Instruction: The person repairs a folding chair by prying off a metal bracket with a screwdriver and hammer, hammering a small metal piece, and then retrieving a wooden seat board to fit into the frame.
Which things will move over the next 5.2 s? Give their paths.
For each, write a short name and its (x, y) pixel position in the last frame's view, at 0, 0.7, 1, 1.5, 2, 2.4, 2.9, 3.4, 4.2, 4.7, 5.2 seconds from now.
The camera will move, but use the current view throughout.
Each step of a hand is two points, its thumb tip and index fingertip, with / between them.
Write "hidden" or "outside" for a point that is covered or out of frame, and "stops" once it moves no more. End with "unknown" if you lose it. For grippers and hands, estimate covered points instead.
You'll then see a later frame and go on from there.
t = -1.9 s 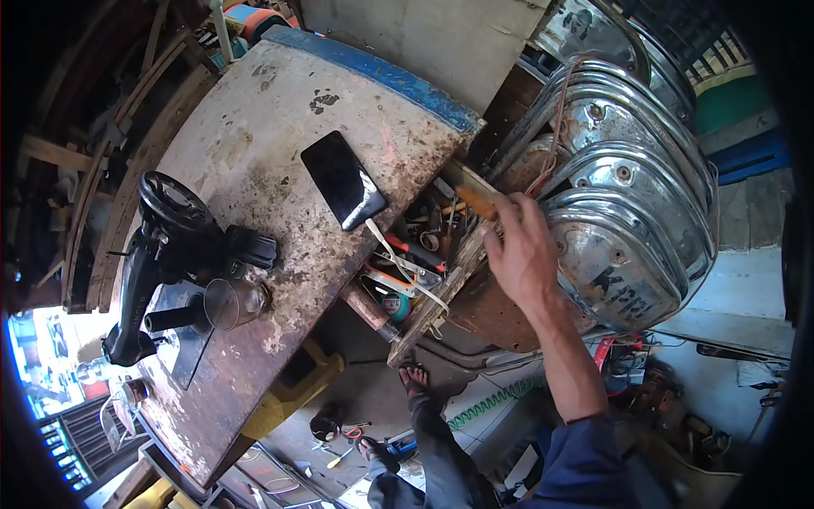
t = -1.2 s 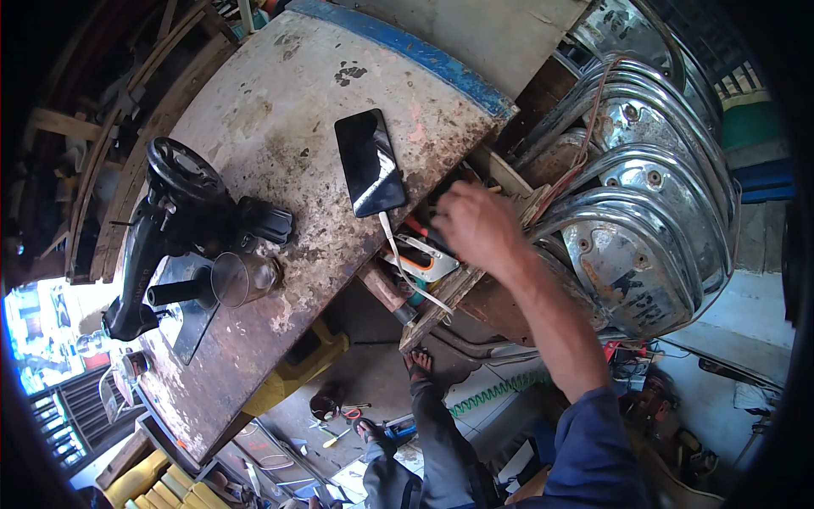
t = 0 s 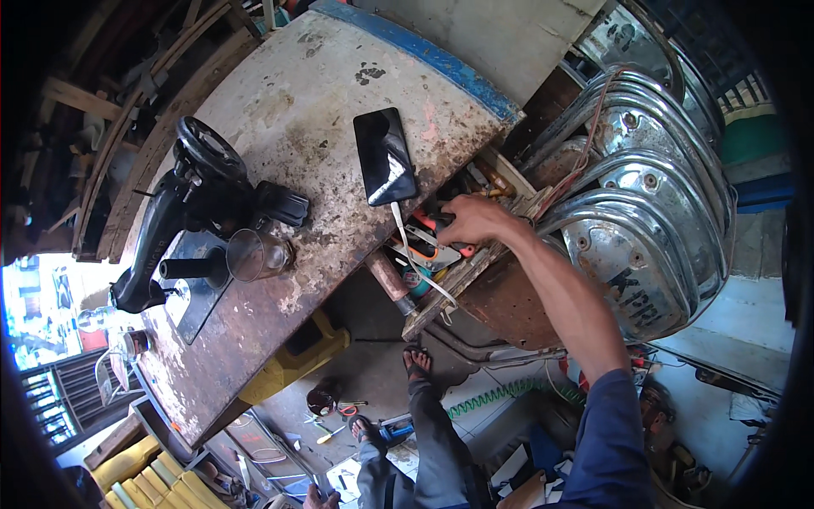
orange-handled claw hammer: (439, 228) (490, 339) (324, 471) outside (283, 431) (282, 417) (293, 417) (292, 410) (301, 401) stops
long silver metal strip: (317, 485) (328, 493) (324, 506) (284, 476) (291, 409) (292, 404) (292, 403) (292, 404) (303, 440) stops
left hand: (334, 493)/(325, 490) (340, 499)/(320, 490) outside/(311, 504) (287, 485)/(283, 482) (291, 410)/(287, 409) (291, 406)/(287, 405) (292, 405)/(288, 404) (292, 406)/(288, 405) (301, 441)/(300, 442) stops
right hand: (445, 234)/(446, 211) (516, 364)/(517, 351) (391, 443)/(390, 433) (314, 503)/(314, 496) (304, 425)/(303, 418) (299, 410)/(299, 407) (310, 412)/(310, 410) (310, 406)/(307, 402) (329, 431)/(328, 424) (327, 417)/(327, 413) (329, 418)/(317, 404)

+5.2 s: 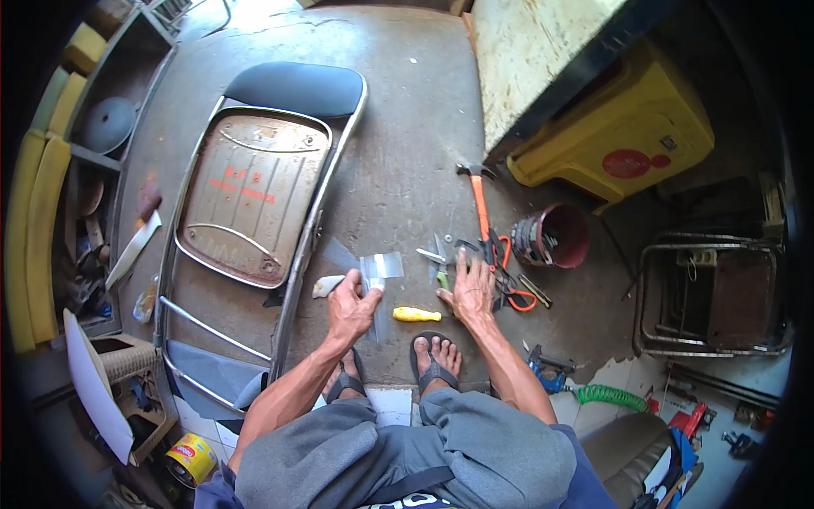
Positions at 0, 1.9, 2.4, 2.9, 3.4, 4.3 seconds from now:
long silver metal strip: (374, 290) (393, 323) (398, 336) (365, 277) (354, 272) (354, 272)
small square metal piece: hidden hidden hidden (426, 281) (426, 281) (396, 247)
green-handled snips: (441, 267) (406, 310) (410, 322) (448, 331) (496, 349) (496, 349)
left hand: (379, 288)/(362, 293) (391, 314)/(387, 302) (398, 323)/(397, 315) (377, 271)/(352, 254) (420, 292)/(420, 273) (397, 266)/(398, 247)
right hand: (440, 291)/(463, 249) (409, 327)/(407, 301) (405, 329)/(408, 312) (446, 345)/(448, 314) (500, 296)/(516, 282) (467, 240)/(479, 225)

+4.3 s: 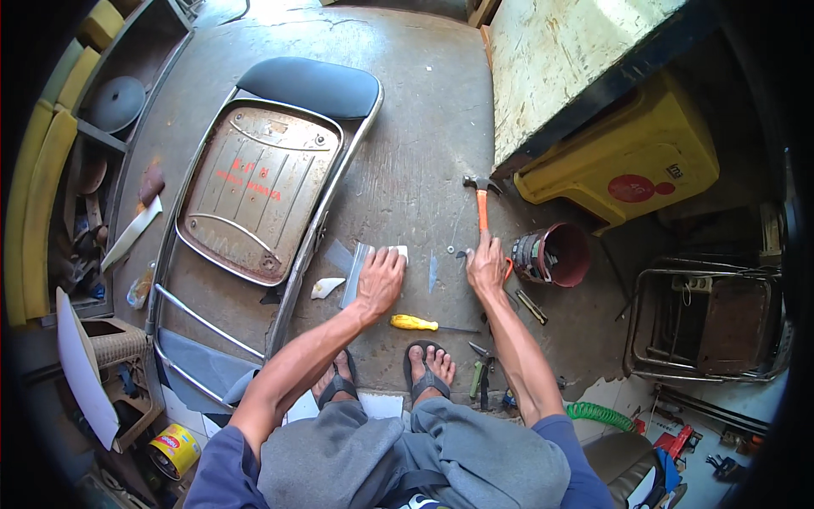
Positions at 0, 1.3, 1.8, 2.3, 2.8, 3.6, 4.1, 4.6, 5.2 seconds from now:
orange-handled claw hammer: (483, 219) (437, 298) (435, 283) (427, 281) (462, 299) (449, 304) (452, 302) (456, 301) (464, 304)
small square metal piece: (399, 255) (401, 259) (402, 265) (403, 266) (355, 264) (276, 262) (276, 262) (275, 261) (282, 252)
left hand: (399, 274)/(401, 255) (390, 301)/(398, 274) (389, 299)/(398, 272) (400, 307)/(403, 283) (411, 275)/(408, 270) (280, 269)/(268, 259) (278, 267)/(268, 258) (281, 268)/(269, 256) (280, 259)/(272, 250)
right hand: (470, 252)/(483, 239) (441, 319)/(446, 299) (441, 302)/(447, 284) (432, 302)/(437, 283) (465, 321)/(470, 311) (456, 319)/(455, 316) (456, 317)/(455, 316) (461, 316)/(460, 324) (462, 318)/(464, 318)

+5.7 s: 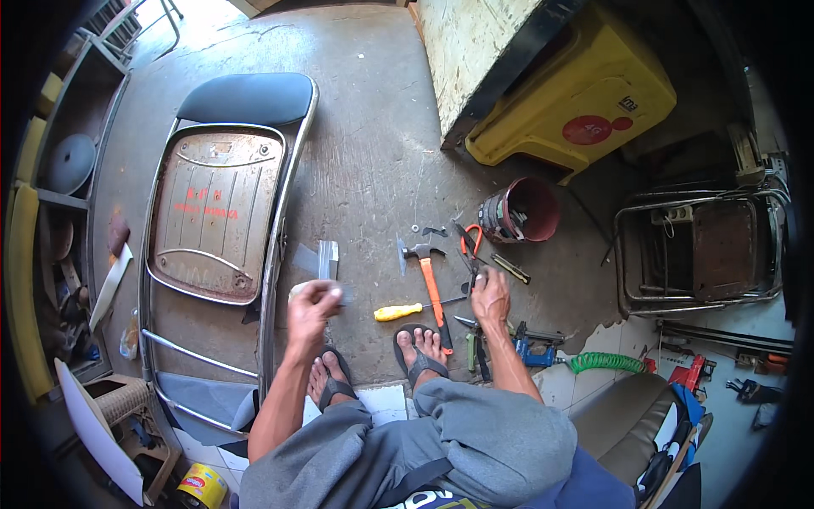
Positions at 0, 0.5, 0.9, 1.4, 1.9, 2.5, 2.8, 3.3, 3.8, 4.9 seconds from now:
small square metal piece: (341, 294) (364, 273) (370, 276) (343, 289) (313, 302) (327, 305) (327, 304) (324, 302) (324, 297) (307, 295)
dark-bladed knife: (476, 271) (460, 269) (396, 288) (393, 295) (356, 302) (359, 304) (362, 305) (350, 301) (363, 314) (342, 305)
left hand: (339, 292)/(337, 286) (363, 278)/(358, 271) (370, 276)/(363, 271) (350, 295)/(345, 283) (319, 305)/(314, 293) (346, 308)/(334, 290) (348, 307)/(335, 290) (346, 307)/(333, 290) (348, 316)/(337, 301) (331, 308)/(329, 307)
right hand: (478, 277)/(487, 266) (452, 284)/(458, 275) (412, 313)/(409, 289) (410, 310)/(411, 303) (374, 312)/(370, 305) (372, 311)/(377, 310) (375, 314)/(381, 310) (361, 310)/(372, 310) (376, 334)/(382, 330) (349, 315)/(357, 317)

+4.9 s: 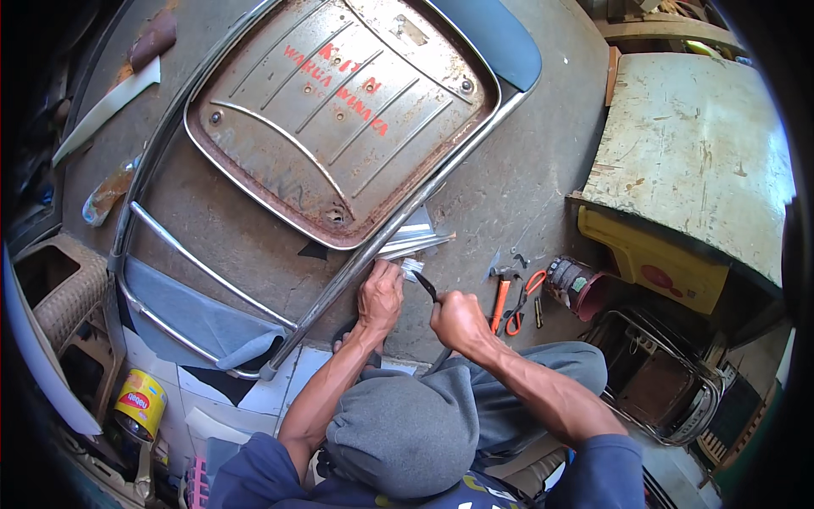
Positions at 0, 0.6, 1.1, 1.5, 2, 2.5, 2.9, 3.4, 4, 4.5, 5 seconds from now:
orange-handled claw hammer: (500, 304) (500, 304) (500, 304) (500, 304) (500, 304) (500, 304) (500, 304) (500, 304) (513, 303) (524, 297) (507, 349)
small square metal piece: (412, 270) (406, 266) (407, 267) (423, 291) (503, 362) stops
dark-bladed knife: (430, 290) (428, 284) (424, 286) (419, 268) (412, 245) (379, 271) (386, 275) (387, 277) (401, 264) (411, 268) (414, 271)
left hand: (401, 277)/(399, 274) (400, 276)/(400, 273) (401, 275)/(399, 273) (412, 282)/(414, 257) (406, 270)/(399, 246) (388, 279)/(390, 272) (398, 282)/(399, 275) (397, 283)/(398, 277) (411, 269)/(418, 263) (412, 272)/(427, 261) (413, 278)/(428, 266)
right hand: (438, 307)/(438, 309) (439, 302)/(443, 298) (435, 305)/(441, 302) (426, 287)/(430, 286) (477, 254)/(486, 236) (487, 301)/(507, 288) (475, 302)/(490, 290) (455, 304)/(467, 289) (495, 300)/(512, 287) (507, 295)/(520, 280) (489, 342)/(505, 324)

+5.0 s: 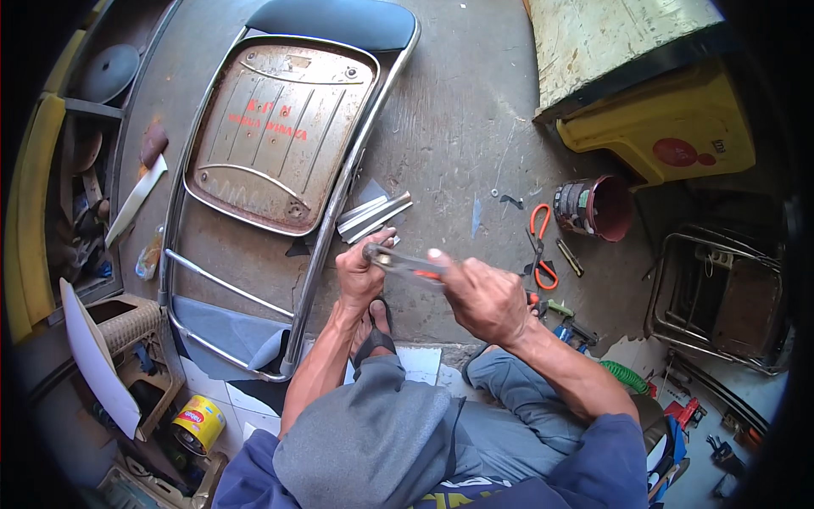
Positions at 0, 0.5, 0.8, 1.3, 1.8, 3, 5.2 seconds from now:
orange-handled claw hammer: (426, 271) (428, 262) (487, 243) (498, 251) stops
small square metal piece: (358, 260) (358, 260) (358, 260) (381, 244) (397, 233) (395, 228) (353, 233)
dark-bladed knife: (376, 247) (380, 256) (371, 243) (428, 255) (426, 252) (415, 259) hidden
left hand: (380, 254)/(387, 238) (388, 260)/(391, 244) (383, 246)/(384, 238) (415, 260)/(413, 235) (400, 231)/(393, 221) (393, 233)/(392, 230) (389, 224)/(390, 221)
right hand: (445, 284)/(434, 251) (447, 284)/(437, 251) (484, 256)/(490, 231) (435, 276)/(435, 248) (448, 291)/(440, 269) (421, 271)/(418, 277) (408, 228)/(409, 219)

